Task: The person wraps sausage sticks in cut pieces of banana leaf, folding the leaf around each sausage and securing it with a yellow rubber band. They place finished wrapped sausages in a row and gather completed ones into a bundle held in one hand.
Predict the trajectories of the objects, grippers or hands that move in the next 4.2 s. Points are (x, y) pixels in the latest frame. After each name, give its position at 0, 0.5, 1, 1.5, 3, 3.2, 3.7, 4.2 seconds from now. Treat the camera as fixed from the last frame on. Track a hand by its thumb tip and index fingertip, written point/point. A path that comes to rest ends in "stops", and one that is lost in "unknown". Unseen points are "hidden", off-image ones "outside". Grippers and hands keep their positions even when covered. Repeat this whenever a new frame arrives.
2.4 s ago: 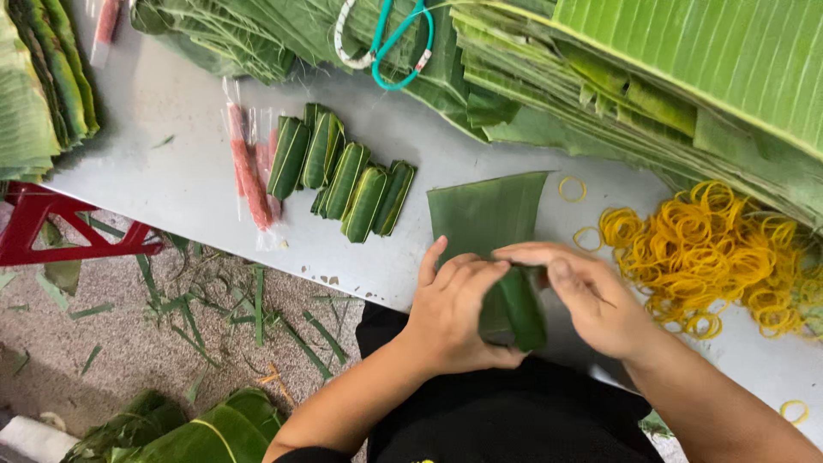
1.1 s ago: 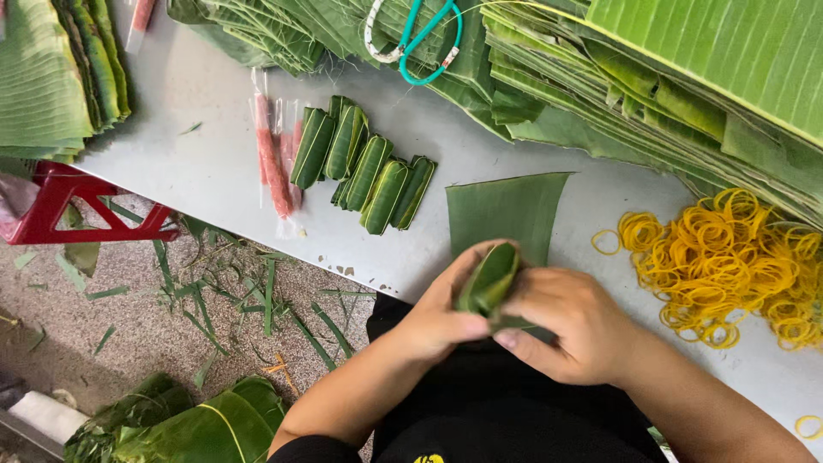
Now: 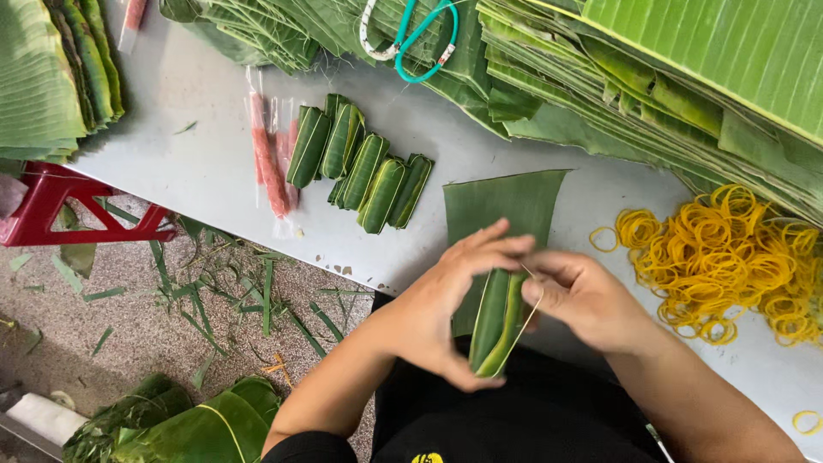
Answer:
bundle of leaf-wrapped sausages: (359, 167) (359, 167) (390, 162) (460, 234) (441, 304) (378, 350) (385, 326) (383, 320)
left hand: (497, 377)/(511, 261) (331, 213)/(330, 131) (395, 149)/(332, 92) (478, 311)/(377, 177) (468, 346)/(417, 246) (379, 350)/(346, 298) (425, 345)/(332, 316) (420, 346)/(329, 309)
right hand: (528, 284)/(502, 277) (471, 270)/(446, 243) (396, 182)/(411, 139) (486, 301)/(508, 154) (469, 331)/(438, 242) (425, 367)/(358, 278) (600, 237)/(592, 219) (671, 235)/(684, 229)

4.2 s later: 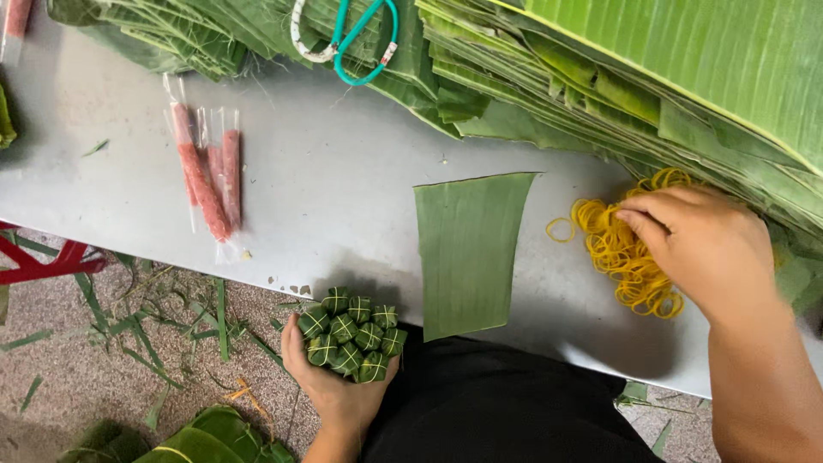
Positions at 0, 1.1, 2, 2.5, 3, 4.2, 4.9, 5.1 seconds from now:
bundle of leaf-wrapped sausages: (351, 336) hidden (358, 337) (381, 320) (453, 271) hidden hidden hidden
large bright green banana leaf: (701, 62) (701, 62) (701, 62) (701, 62) (701, 62) (701, 62) (486, 115) (456, 86)
yellow rubber band: (617, 212) hidden (348, 285) hidden hidden hidden hidden hidden
left hand: (393, 353)/(292, 329) (378, 335)/(326, 307) (409, 341)/(312, 345) (436, 357)/(312, 307) (449, 308)/(424, 234) (459, 303)/(460, 261) (394, 179)/(416, 169) (270, 196)/(249, 183)
right hand: (619, 217)/(629, 210) (282, 343)/(285, 330) (354, 281)/(355, 284) (451, 300)/(395, 260) (486, 326)/(461, 219) (649, 166)/(678, 112) (590, 214)/(556, 199) (631, 187)/(610, 159)

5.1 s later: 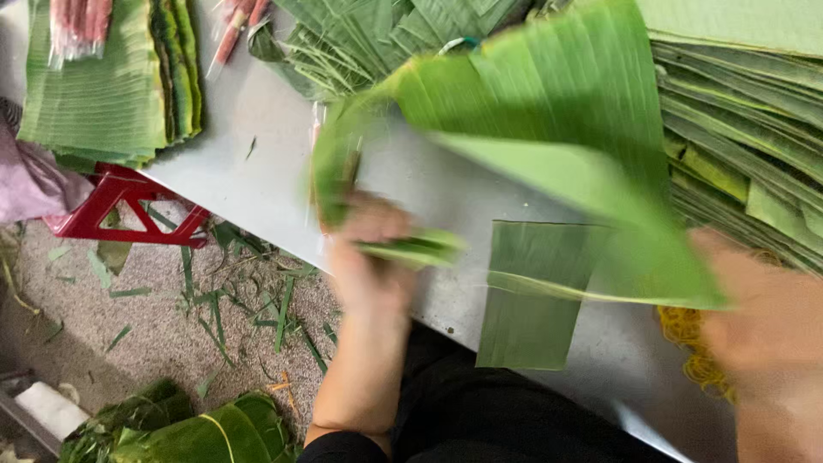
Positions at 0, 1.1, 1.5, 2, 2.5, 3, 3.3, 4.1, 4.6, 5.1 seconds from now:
large bright green banana leaf: (553, 141) outside (745, 106) stops
light green banana leaf strips: (405, 247) (320, 213) (479, 269) (518, 333) (537, 359) (797, 204) (397, 349) (559, 217) (535, 253) (531, 253)
left hand: (365, 208)/(351, 194) (291, 181)/(288, 154) (486, 305)/(519, 288) (477, 244)/(536, 269) (542, 366)/(529, 350) (500, 382)/(518, 349) (497, 378)/(515, 350) (443, 293)/(447, 269) (341, 260)/(327, 248) (326, 275)/(318, 254)
right hand: (712, 264)/(691, 232) outside (760, 222)/(647, 216) (553, 335)/(522, 289) (548, 319)/(580, 321) (665, 292)/(692, 248) (471, 335)/(445, 296) (554, 300)/(533, 268) (542, 320)/(508, 287) (539, 325)/(507, 292)

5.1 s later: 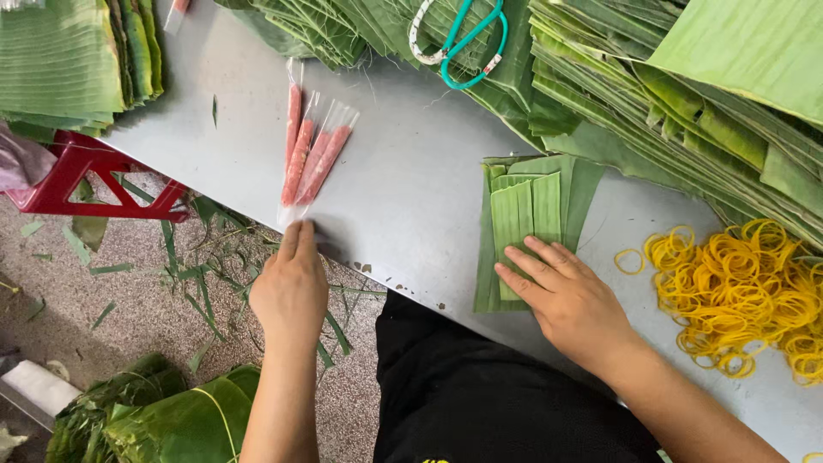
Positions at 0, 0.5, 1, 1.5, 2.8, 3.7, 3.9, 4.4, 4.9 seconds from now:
dark green banana leaf wrapper: (489, 244) (489, 244) (489, 244) (489, 244) (489, 244) (489, 244) (489, 244) (526, 208) (525, 215)
light green banana leaf strips: (527, 225) (527, 225) (527, 225) (527, 225) (523, 229) (520, 210) (519, 195) (508, 248) (518, 236)
pink sausage stick in plastic: (293, 122) (293, 122) (334, 126) (455, 220) hidden hidden hidden hidden hidden
pink sausage stick in plastic: (297, 162) (297, 161) (350, 111) (325, 164) stops
pink sausage stick in plastic: (325, 165) (354, 185) stops
left hand: (312, 250)/(303, 228) (297, 184)/(263, 168) (350, 122)/(335, 102) (446, 237)/(445, 217) (500, 276)/(503, 258) (498, 237)/(501, 218) (495, 229)/(507, 210) (494, 309)/(509, 289) (504, 241)/(498, 234)
right hand: (531, 297)/(499, 265) (528, 296)/(496, 264) (522, 289)/(493, 256) (497, 314)/(510, 247) (530, 288)/(529, 267) (531, 242)/(534, 214) (544, 239)/(528, 204) (531, 290)/(518, 254) (518, 284)/(525, 256)

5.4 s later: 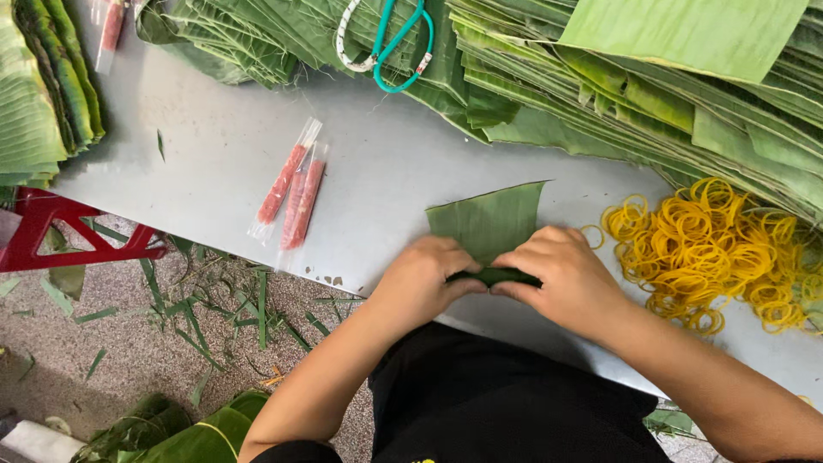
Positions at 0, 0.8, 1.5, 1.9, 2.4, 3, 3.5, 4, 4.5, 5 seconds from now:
dark green banana leaf wrapper: (489, 238) (489, 216) (464, 273) (489, 303) (475, 304) (497, 304) (530, 336) (494, 299) (511, 333) (471, 281)
yellow rubber band: (590, 237) (590, 237) (590, 237) (590, 237) (590, 237) (590, 237) (590, 237) (562, 239) (538, 259) (516, 264)
left hand: (480, 290)/(475, 269) (469, 239)/(467, 203) (479, 284)/(472, 241) (474, 343)/(478, 231) (496, 324)/(508, 266) (495, 348)/(491, 257) (521, 370)/(519, 274) (495, 350)/(483, 250) (498, 371)/(501, 271) (467, 306)/(486, 235)
right hand: (500, 295)/(498, 266) (496, 241)/(490, 207) (496, 321)/(473, 280) (502, 337)/(488, 264) (491, 328)/(481, 308) (515, 307)/(513, 259) (527, 283)/(514, 283) (564, 246)/(569, 235) (547, 259)/(538, 269) (489, 332)/(493, 318)

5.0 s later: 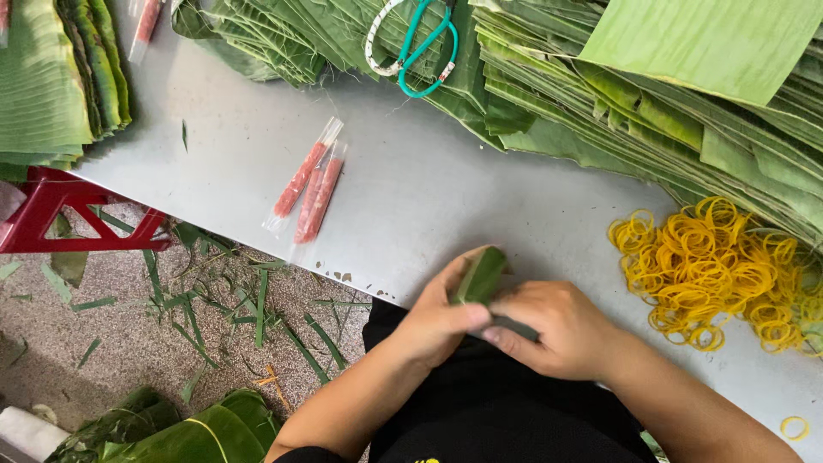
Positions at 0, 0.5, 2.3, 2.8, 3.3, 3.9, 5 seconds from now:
dark green banana leaf wrapper: (481, 280) (497, 326) (359, 188) stops
yellow rubber band: (522, 273) (503, 277) hidden hidden hidden hidden hidden
stack of cut banana leaf pieces: hidden hidden hidden hidden hidden (525, 160) (475, 245)
left hand: (472, 309)/(492, 243) (499, 329)/(485, 312) unknown
right hand: (490, 339)/(495, 326) (508, 285)/(493, 244) (508, 285)/(502, 265) (509, 282)/(503, 265) (507, 287)/(492, 248) (527, 251)/(529, 217) (608, 213)/(642, 170)

